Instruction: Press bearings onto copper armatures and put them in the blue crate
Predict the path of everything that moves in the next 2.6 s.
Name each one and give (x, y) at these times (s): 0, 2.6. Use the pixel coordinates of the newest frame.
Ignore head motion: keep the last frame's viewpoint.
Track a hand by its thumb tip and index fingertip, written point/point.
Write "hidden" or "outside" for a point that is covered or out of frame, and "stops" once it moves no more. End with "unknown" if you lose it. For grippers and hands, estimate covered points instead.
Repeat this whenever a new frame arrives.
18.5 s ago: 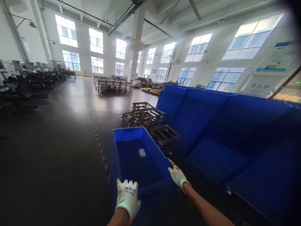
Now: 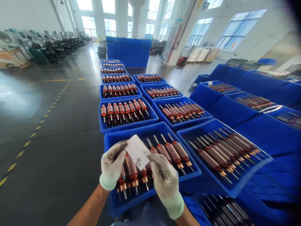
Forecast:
blue crate of copper armatures: (151, 163) (144, 163)
left hand: (125, 149)/(125, 145) (109, 149)/(108, 147)
right hand: (152, 163)/(147, 157) (164, 180)/(163, 180)

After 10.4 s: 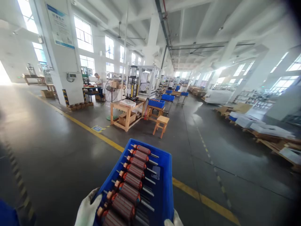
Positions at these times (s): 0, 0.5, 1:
blue crate of copper armatures: (137, 187) (136, 151) (138, 131)
left hand: (101, 193)/(101, 188) (116, 146)/(114, 146) (123, 128)/(121, 129)

